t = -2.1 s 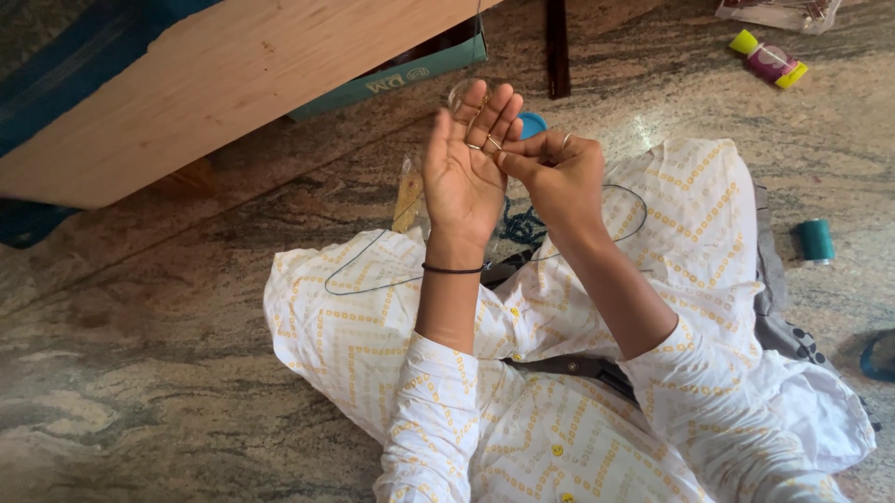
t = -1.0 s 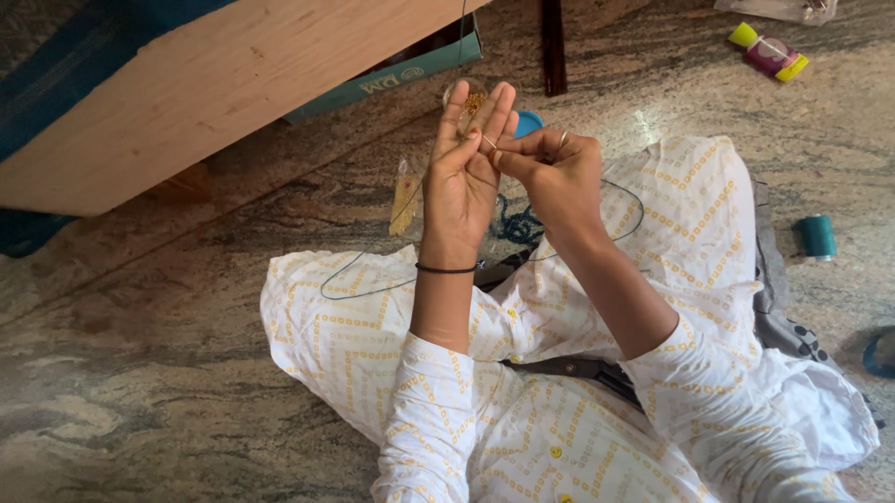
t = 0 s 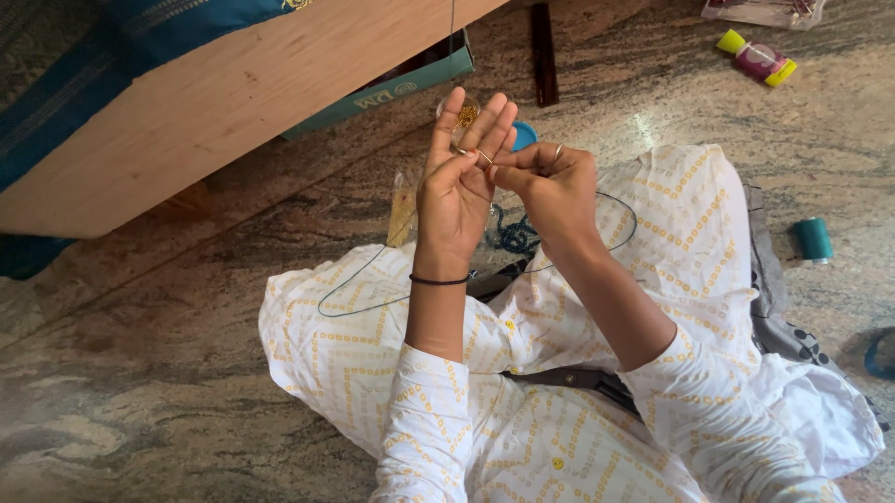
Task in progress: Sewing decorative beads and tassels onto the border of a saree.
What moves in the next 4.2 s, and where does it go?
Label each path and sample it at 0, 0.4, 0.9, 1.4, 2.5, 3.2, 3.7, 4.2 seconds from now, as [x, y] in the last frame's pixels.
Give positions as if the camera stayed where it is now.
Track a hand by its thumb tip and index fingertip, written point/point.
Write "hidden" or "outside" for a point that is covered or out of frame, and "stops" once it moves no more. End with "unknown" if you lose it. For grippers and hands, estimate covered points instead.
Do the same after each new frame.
sewing needle: [485, 158] [485, 161] [484, 160] [484, 160] [483, 163] [482, 164] [476, 173] [475, 173]
small gold beads: [481, 154] [482, 158] [483, 158] [483, 158] [481, 161] [482, 164] [477, 174] [477, 175]
left hand: [475, 157]/[461, 90] [475, 155]/[460, 90] [476, 154]/[464, 92] [473, 154]/[465, 94] [472, 160]/[465, 98] [456, 147]/[464, 99] [415, 135]/[461, 98] [414, 135]/[464, 98]

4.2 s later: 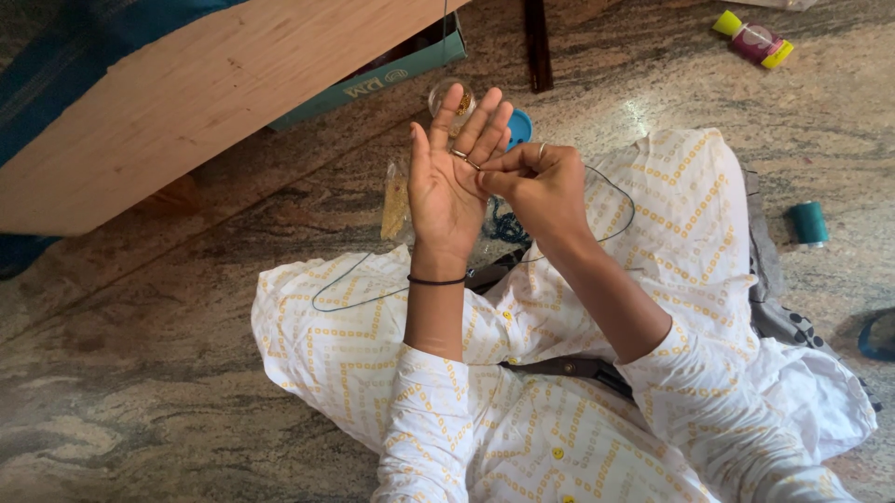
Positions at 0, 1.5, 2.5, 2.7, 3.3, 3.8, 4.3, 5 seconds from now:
sewing needle: [473, 165] [498, 136] [644, 54] [651, 54] [633, 86] [607, 100] [602, 100] [568, 120]
long teal thread: [368, 302] [384, 299] [434, 283] [436, 286] [540, 272] [545, 265] [546, 262] [587, 211]
small gold beads: [474, 166] hidden [555, 184] [556, 183] hidden hidden hidden hidden
left hand: [409, 127]/[460, 86] [504, 149]/[500, 141] [536, 187]/[559, 181] [534, 189]/[558, 178] [512, 185]/[519, 178] [519, 167]/[488, 149] [530, 174]/[515, 145] [524, 171]/[504, 151]
right hand: [486, 176]/[488, 171] [509, 143]/[502, 133] [660, 47]/[652, 51] [669, 51]/[664, 50] [647, 85]/[650, 83] [620, 97]/[622, 97] [614, 99]/[616, 102] [612, 113]/[612, 111]

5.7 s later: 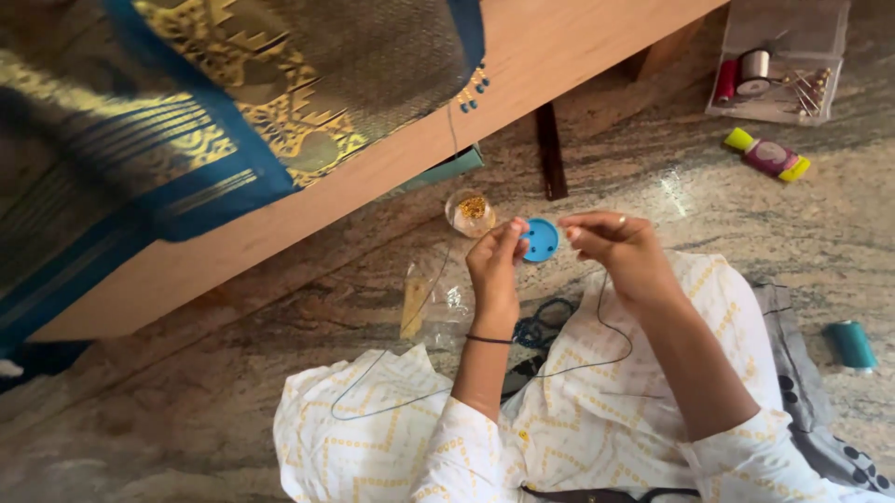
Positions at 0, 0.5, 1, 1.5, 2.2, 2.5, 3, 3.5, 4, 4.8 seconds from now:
sewing needle: [558, 228] [515, 245] [508, 260] [511, 260] [625, 205] [647, 200] [629, 196] stops
long teal thread: [552, 373] [545, 398] [544, 408] [546, 402] [562, 379] [567, 370] [567, 361] stops
teal teardrop bead: [523, 226] [508, 240] [502, 252] [506, 253] hidden hidden hidden hidden hidden hidden
left hand: [515, 227]/[522, 229] [492, 241]/[507, 233] [483, 250]/[503, 241] [492, 253]/[509, 243] [567, 262]/[564, 257] [535, 237]/[531, 230] [530, 227]/[528, 228] [523, 227]/[519, 223] [532, 231]/[525, 239] [554, 248]/[537, 238]
right hand: [578, 232]/[570, 222] [526, 256]/[525, 245] [519, 273]/[521, 264] [522, 272]/[524, 261] [641, 204]/[636, 207] [663, 194]/[661, 195] [639, 191]/[636, 194] [635, 192]/[632, 196] [638, 189]/[635, 194] [640, 185]/[637, 189]

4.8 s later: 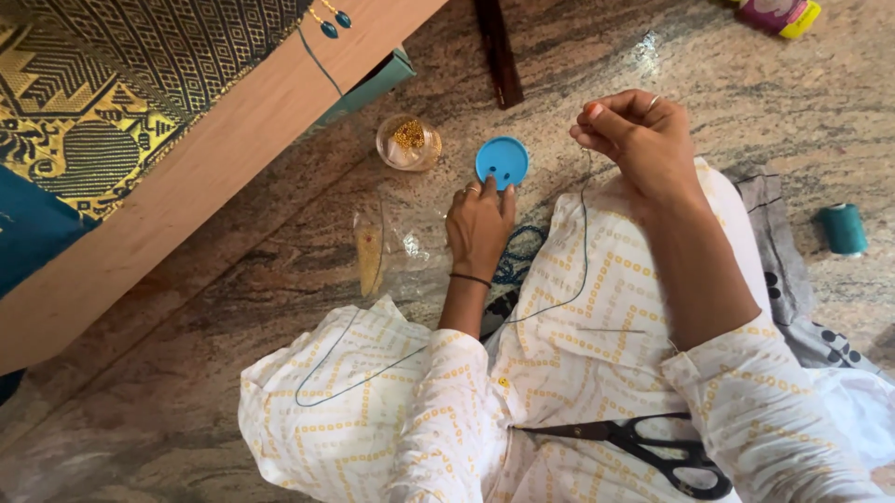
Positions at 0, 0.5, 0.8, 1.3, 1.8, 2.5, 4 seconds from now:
sewing needle: [585, 113] [582, 110] [585, 115] [506, 164] [462, 232] [441, 275] [440, 261]
long teal thread: [524, 319] [525, 316] [529, 319] [523, 322] [375, 410] [340, 425] [322, 441]
teal teardrop bead: [492, 169] [491, 172] [490, 172] [502, 159] [454, 219] [430, 262] [439, 255]
left hand: [509, 187]/[490, 177] [513, 187]/[487, 172] [497, 176]/[485, 169] [489, 160]/[505, 150] [429, 215]/[451, 203] [390, 234]/[407, 224] [408, 255]/[425, 232]
right hand: [596, 106]/[593, 112] [593, 105]/[591, 113] [596, 110]/[594, 116] [517, 167]/[510, 152] [481, 242]/[479, 230] [469, 291]/[455, 273] [455, 275]/[456, 266]

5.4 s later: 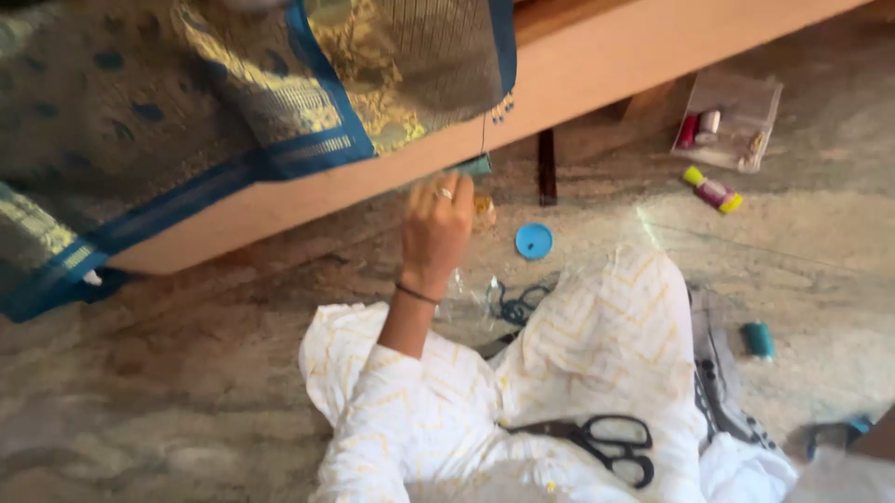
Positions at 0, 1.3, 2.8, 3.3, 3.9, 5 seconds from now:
long teal thread: [671, 232] [641, 279] [633, 277] [639, 281] [648, 285] [647, 289]
left hand: [467, 192]/[466, 181] [491, 170]/[489, 159] [491, 178]/[493, 166] [493, 183]/[495, 171] stops
right hand: [885, 243]/[884, 251] [825, 407]/[831, 428] [511, 189]/[510, 185] [507, 184]/[505, 176] [516, 187]/[517, 182] [513, 185]/[514, 182]

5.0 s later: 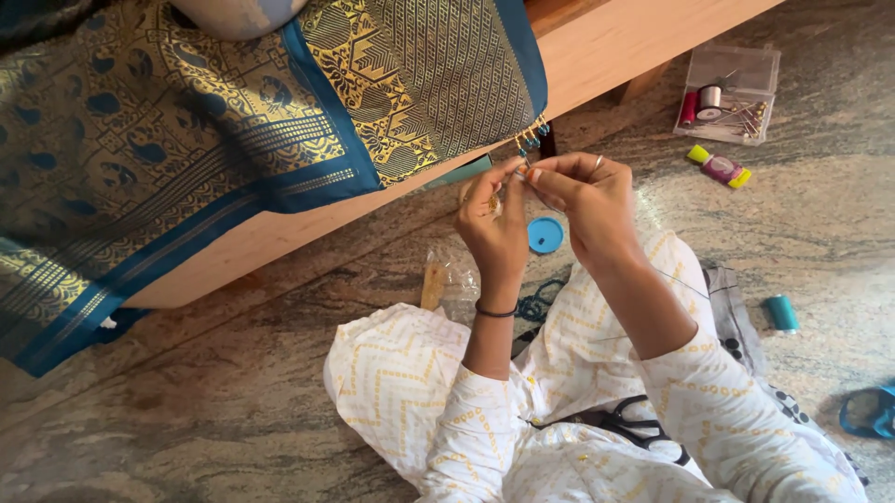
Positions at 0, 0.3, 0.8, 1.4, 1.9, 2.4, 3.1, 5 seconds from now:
sewing needle: [527, 166] [529, 168] [526, 166] [528, 162] [523, 158] [511, 138] [515, 131] hidden
long teal thread: [674, 281] [676, 282] [675, 280] [676, 279] [668, 286] [658, 269] [620, 237] [616, 153]
left hand: [516, 175]/[517, 161] [516, 175]/[517, 162] [514, 177]/[515, 163] [522, 174]/[520, 164] [504, 141]/[513, 140] [503, 145]/[516, 143] [513, 140]/[523, 135] [516, 152]/[520, 150]
right hand: [535, 172]/[536, 170] [537, 177]/[538, 172] [533, 171]/[531, 167] [536, 163]/[535, 159] [534, 163]/[542, 158] [530, 154]/[547, 150] [523, 127]/[532, 109] [799, 62]/[781, 46]

